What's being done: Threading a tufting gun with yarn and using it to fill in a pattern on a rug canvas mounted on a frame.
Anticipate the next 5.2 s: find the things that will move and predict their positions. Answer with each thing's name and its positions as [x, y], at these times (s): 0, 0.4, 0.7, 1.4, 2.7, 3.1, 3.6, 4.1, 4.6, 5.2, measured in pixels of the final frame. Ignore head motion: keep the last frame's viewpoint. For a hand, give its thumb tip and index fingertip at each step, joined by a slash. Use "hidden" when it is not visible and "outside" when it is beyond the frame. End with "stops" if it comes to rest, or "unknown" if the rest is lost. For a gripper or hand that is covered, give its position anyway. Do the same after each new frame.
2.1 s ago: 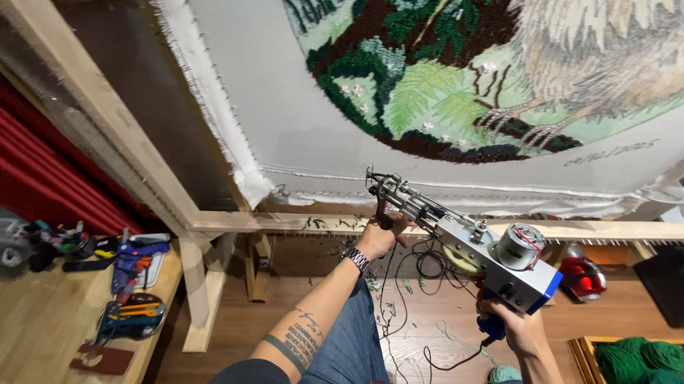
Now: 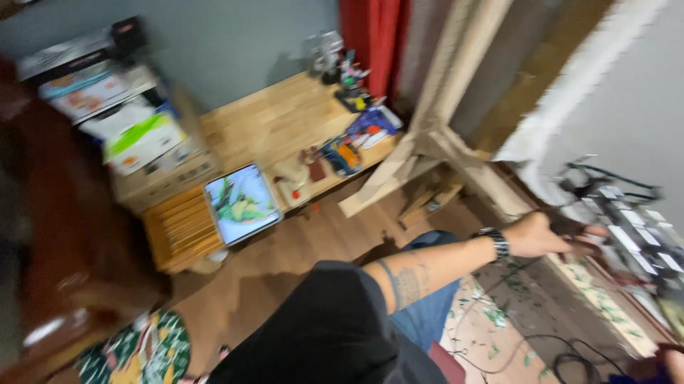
silver and blue tufting gun: [639, 243] outside outside outside outside outside outside outside outside outside
left hand: [590, 249]/[605, 234] [643, 288]/[638, 282] outside outside outside outside outside outside outside outside
right hand: [649, 346]/[644, 365] outside outside outside outside outside outside outside outside outside

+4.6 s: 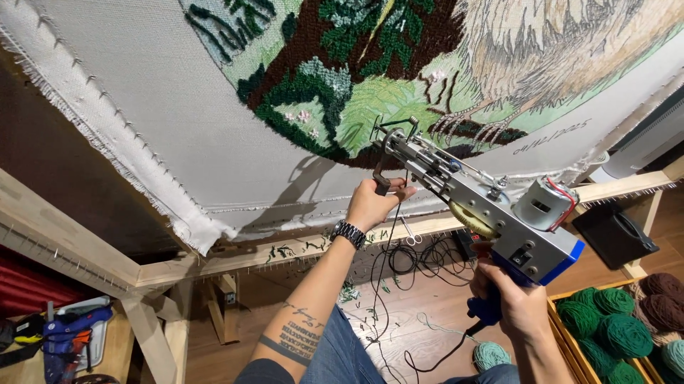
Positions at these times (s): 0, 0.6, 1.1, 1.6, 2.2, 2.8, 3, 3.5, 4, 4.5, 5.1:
silver and blue tufting gun: [486, 210] [475, 192] [463, 187] [480, 202] [471, 188] [421, 175] [453, 165] [444, 163] [480, 183] [496, 198] [481, 183]
left hand: [415, 188]/[403, 186] [405, 172]/[396, 172] [398, 165]/[390, 164] [409, 175]/[398, 173] [403, 169]/[394, 169] [390, 155]/[384, 153] [395, 153]/[385, 146] [393, 150]/[384, 144] [405, 163]/[406, 164] [414, 184]/[411, 189] [414, 188]/[403, 184]
right hand: [481, 262]/[482, 266] [468, 248]/[477, 257] [455, 241]/[459, 243] [473, 255]/[481, 270] [465, 245]/[476, 261] [448, 244]/[460, 242] [444, 221]/[455, 228] [433, 217]/[431, 216] [471, 240]/[462, 228] [492, 260]/[483, 250] [475, 243]/[484, 255]

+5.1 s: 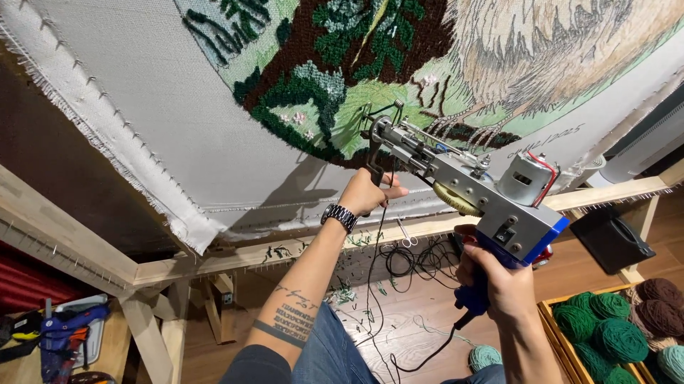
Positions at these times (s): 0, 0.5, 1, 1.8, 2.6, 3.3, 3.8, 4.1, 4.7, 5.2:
silver and blue tufting gun: [472, 187] [447, 174] [436, 167] [440, 160] [506, 201] [482, 195] [469, 178] [446, 163] [429, 170] [429, 166]
left hand: [408, 191]/[398, 187] [399, 169]/[391, 156] [391, 157]/[381, 150] [393, 153]/[380, 143] [419, 178]/[414, 185] [416, 181]/[407, 169] [410, 175]/[400, 160] [398, 161]/[393, 150] [392, 160]/[384, 149] [389, 152]/[382, 142]
right hand: [466, 245]/[474, 258] [439, 230]/[439, 222] [431, 227]/[429, 219] [440, 219]/[438, 213] [503, 261]/[502, 261] [485, 251]/[482, 233] [466, 233]/[469, 246] [448, 213]/[450, 231] [460, 216]/[464, 219] [458, 217]/[465, 208]

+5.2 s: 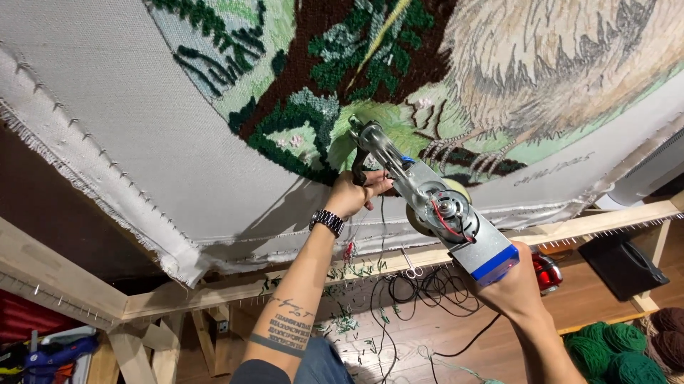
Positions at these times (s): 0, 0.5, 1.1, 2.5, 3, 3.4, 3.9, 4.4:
silver and blue tufting gun: [433, 201] [479, 212] [535, 239] [526, 250] [514, 250] [517, 250] [494, 225] [485, 217]
left hand: [390, 184]/[382, 172] [410, 193]/[401, 195] [396, 189]/[406, 201] [424, 224]/[426, 215] [418, 229]/[420, 228] [409, 245]/[420, 248] [418, 217]/[409, 215] [413, 210]/[404, 210]
right hand: [465, 259]/[473, 250] [494, 278]/[503, 271] [537, 301]/[542, 311] [533, 316]/[531, 304] [528, 317]/[531, 314] [531, 317]/[529, 317] [510, 290]/[509, 268] [496, 278]/[493, 254]

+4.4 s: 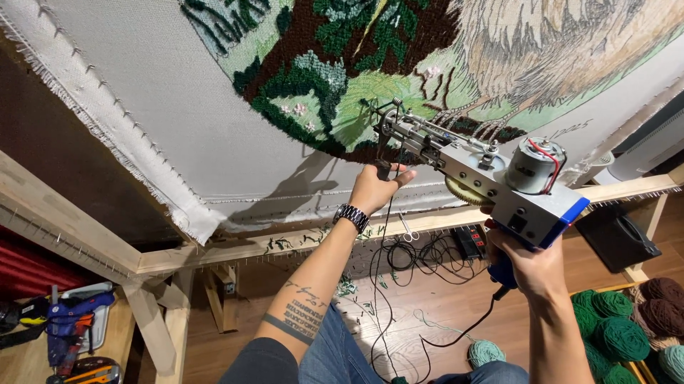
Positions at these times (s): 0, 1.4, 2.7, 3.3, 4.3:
silver and blue tufting gun: [483, 176] [462, 144] [494, 174] [454, 154] [513, 183]
left hand: [414, 171]/[405, 172] [402, 142]/[393, 136] [424, 176]/[417, 174] [411, 150]/[405, 141] [432, 172]/[421, 181]
right hand: [490, 231]/[488, 210] [480, 202]/[486, 195] [505, 229]/[501, 207] [466, 209]/[467, 219] [524, 248]/[528, 234]

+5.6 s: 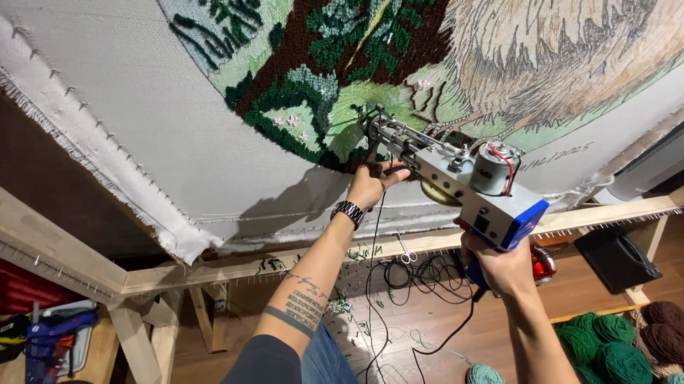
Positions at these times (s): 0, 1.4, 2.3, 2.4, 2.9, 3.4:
silver and blue tufting gun: [457, 179] [529, 219] [553, 233] [551, 232] [545, 246] [544, 255]
left hand: [407, 172]/[400, 162] [420, 190]/[424, 196] [379, 155]/[372, 155] [377, 146]/[364, 143] [365, 148]/[368, 153] [366, 133]/[367, 134]
right hand: [463, 233]/[461, 237] [536, 290]/[538, 280] [564, 312]/[559, 297] [561, 312]/[552, 300] [558, 325]/[536, 290] [556, 332]/[537, 302]

